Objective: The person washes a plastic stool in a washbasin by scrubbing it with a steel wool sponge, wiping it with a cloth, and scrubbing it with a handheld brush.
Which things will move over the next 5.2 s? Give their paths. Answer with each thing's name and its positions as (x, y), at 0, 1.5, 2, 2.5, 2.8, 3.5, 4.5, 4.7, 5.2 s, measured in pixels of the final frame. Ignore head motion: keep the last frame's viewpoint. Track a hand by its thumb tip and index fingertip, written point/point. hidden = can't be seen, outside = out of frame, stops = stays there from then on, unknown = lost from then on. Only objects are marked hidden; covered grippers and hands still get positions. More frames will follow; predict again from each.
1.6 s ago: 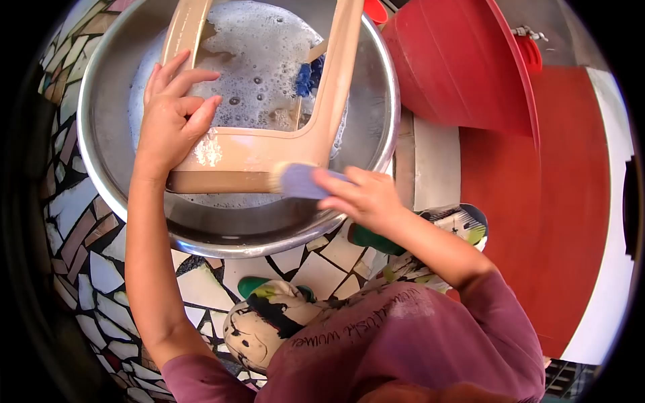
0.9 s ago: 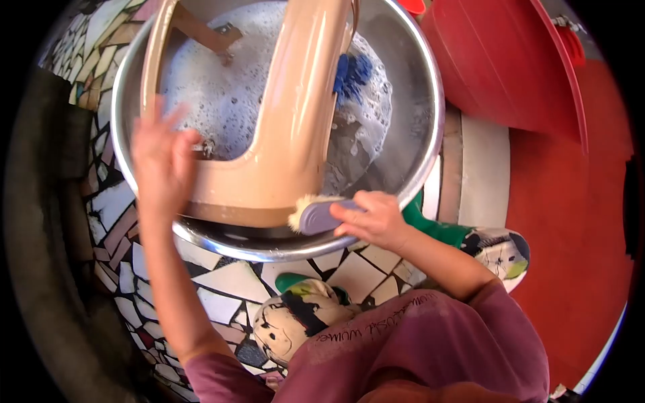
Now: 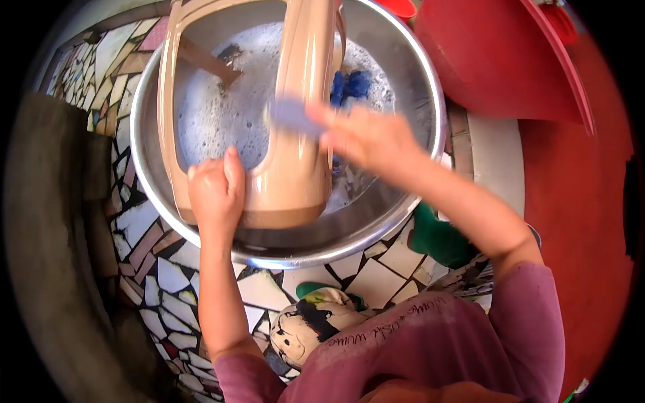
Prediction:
beige plastic stool: (260, 106) (256, 94) (253, 85) (259, 76) (262, 61) (303, 43) (322, 57) (325, 63) (329, 70)
purple scrub brush: (302, 118) (247, 126) (255, 184) outside (245, 63) outside (418, 21) outside (411, 47)
left hand: (235, 152)/(233, 179) (182, 96)/(186, 115) (176, 98)/(177, 125) (175, 105)/(181, 125) (169, 104)/(178, 119) (337, 102)/(277, 62) (344, 139)/(319, 88) (344, 135)/(320, 86) (348, 143)/(326, 95)
right hand: (325, 179)/(307, 145) (277, 172)/(260, 143) (278, 190)/(257, 165) (284, 64)/(273, 40) (269, 84)/(252, 56) outside (416, 33)/(415, 12) (409, 19)/(407, 0) (415, 70)/(406, 47)

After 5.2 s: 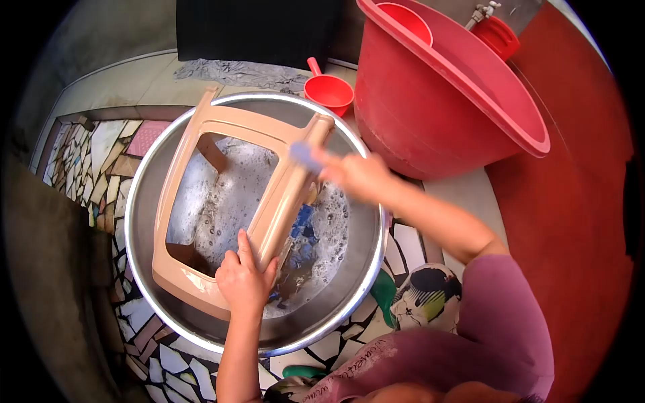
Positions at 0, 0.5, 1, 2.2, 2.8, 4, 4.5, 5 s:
beige plastic stool: (242, 207) (238, 208) (217, 187) (211, 187) (222, 183) (223, 192) (223, 196) (214, 220)
purple scrub brush: (310, 159) (337, 115) (231, 107) (234, 114) (231, 98) (336, 166) (319, 143) (270, 248)
left hand: (272, 263)/(240, 232) (226, 266)/(186, 236) (164, 216)/(151, 195) (157, 214)/(147, 191) (158, 217)/(148, 194) (149, 220)/(140, 201) (156, 212)/(147, 194) (160, 210)/(151, 196)
right hand: (318, 182)/(307, 160) (341, 131)/(342, 107) (252, 129)/(241, 108) (244, 127)/(230, 109) (251, 119)/(243, 98) (335, 183)/(338, 163) (321, 157)/(326, 138) (291, 249)/(276, 240)

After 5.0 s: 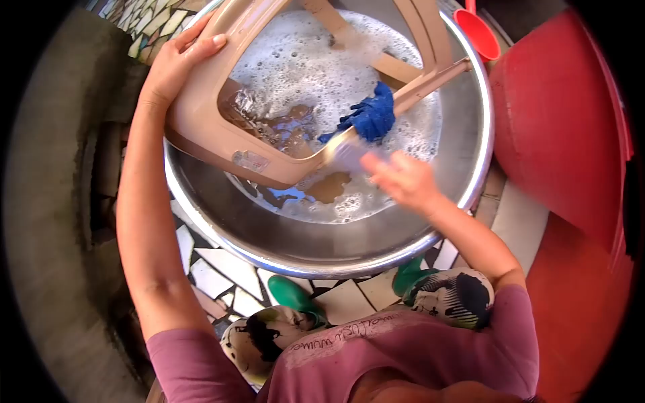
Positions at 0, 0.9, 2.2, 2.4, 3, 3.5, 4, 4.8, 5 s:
beige plastic stool: (297, 81) (329, 57) (348, 97) (355, 102) (332, 112) (324, 115) (312, 109) stops
purple scrub brush: (353, 156) (403, 128) (372, 41) (425, 121) (470, 142) (372, 195) (455, 116) (352, 189) (414, 134)
left hand: (220, 36)/(216, 17) (216, 31)/(219, 10) (281, 136)/(267, 120) (290, 154)/(273, 167) (290, 145)/(273, 164) (291, 157)/(274, 172) (292, 164)/(273, 178) (295, 169)/(277, 183) (296, 169)/(279, 182)
right hand: (377, 172)/(368, 152) (420, 138)/(422, 118) (399, 80)/(398, 51) (425, 166)/(438, 97) (473, 171)/(470, 144) (409, 204)/(411, 174) (445, 149)/(455, 124) (385, 196)/(392, 173) (417, 169)/(425, 147)

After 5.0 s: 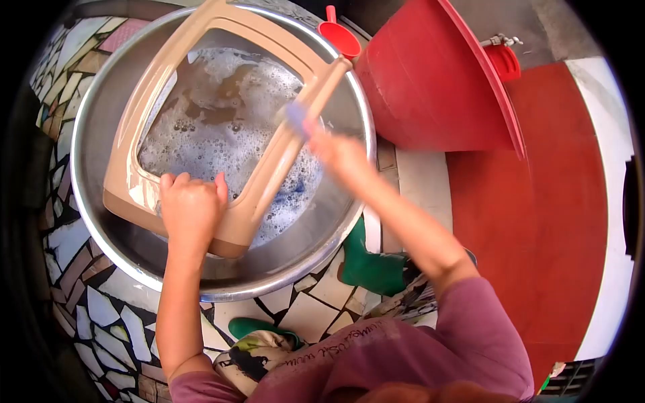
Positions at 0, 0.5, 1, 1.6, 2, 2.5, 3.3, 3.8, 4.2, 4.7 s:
beige plastic stool: (222, 127) (212, 146) (208, 151) (194, 139) (202, 130) (208, 129) (210, 118) (220, 104) (250, 100) (296, 94)
purple scrub brush: (300, 123) (234, 244) (271, 173) (196, 214) (118, 197) (166, 202) (165, 177) (151, 48) (139, 92) (329, 105)
left hand: (218, 178)/(207, 197) (190, 173)/(176, 190) (192, 169)/(181, 184) (197, 209)/(150, 177) (144, 204)/(123, 173) (154, 221)/(170, 182) (157, 194)/(164, 154) (154, 71)/(165, 46) (146, 114)/(153, 81) (322, 133)/(295, 94)
right hand: (312, 146)/(311, 131) (268, 240)/(260, 227) (264, 236)/(254, 217) (208, 224)/(205, 178) (223, 141)/(242, 149) (229, 145)/(246, 151) (237, 152)/(252, 157) (237, 159)/(255, 161) (239, 155)/(248, 147) (333, 89)/(337, 63)

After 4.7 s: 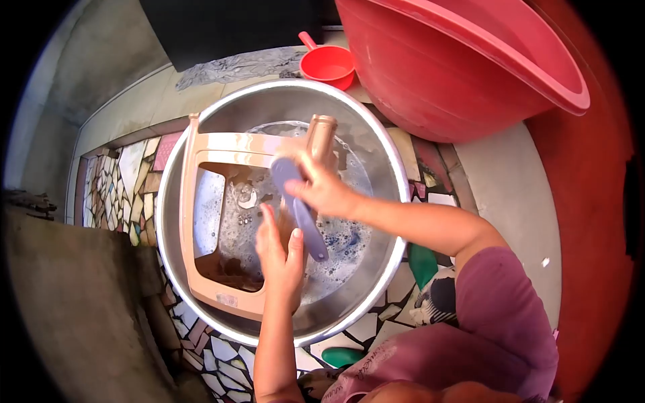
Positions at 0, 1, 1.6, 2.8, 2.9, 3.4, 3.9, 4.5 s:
beige plastic stool: (257, 217) (264, 211) (262, 210) (251, 219) (251, 217) (224, 232) (235, 224) (233, 223)
purple scrub brush: (296, 199) (302, 123) (347, 131) (308, 171) (310, 168) (283, 155) (189, 131) (199, 121)
left hand: (299, 231)/(264, 207) (308, 241)/(283, 208) (306, 241)/(281, 210) (312, 240)/(270, 214) (314, 241)/(271, 217) (251, 232)/(210, 214) (197, 229)/(183, 209) (196, 229)/(184, 207)
right hand: (290, 185)/(287, 148) (310, 124)/(300, 109) (349, 131)/(341, 117) (310, 175)/(298, 160) (312, 171)/(299, 156) (299, 174)/(262, 142) (196, 140)/(189, 133) (209, 132)/(199, 133)

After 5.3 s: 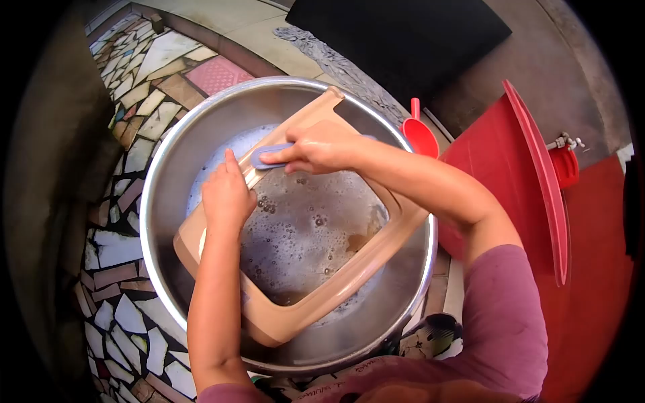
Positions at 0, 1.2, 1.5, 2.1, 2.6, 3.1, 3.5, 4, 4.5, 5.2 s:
beige plastic stool: (297, 220) (293, 267) (322, 233) (322, 217) (324, 215) (321, 213) (319, 216) (362, 222) (337, 215) (344, 214)
purple scrub brush: (276, 156) (331, 255) (391, 239) (394, 129) (330, 228) (421, 98) (427, 125) (446, 184) (442, 208) (450, 216)
left hand: (239, 184)/(226, 150) (283, 303)/(276, 287) (308, 278)/(286, 289) (247, 224)/(248, 251) (235, 218)/(234, 238) (232, 213)/(229, 239) (218, 203)/(217, 232) (185, 169)/(172, 169) (338, 284)/(342, 241) (341, 285)/(345, 239)
right hand: (298, 158)/(280, 145) (343, 276)/(322, 261) (390, 259)/(387, 244) (383, 165)/(377, 136) (351, 203)/(338, 159) (412, 117)/(410, 92) (419, 143)/(416, 121) (440, 198)/(451, 177) (430, 215)/(440, 199) (438, 228)/(443, 211)

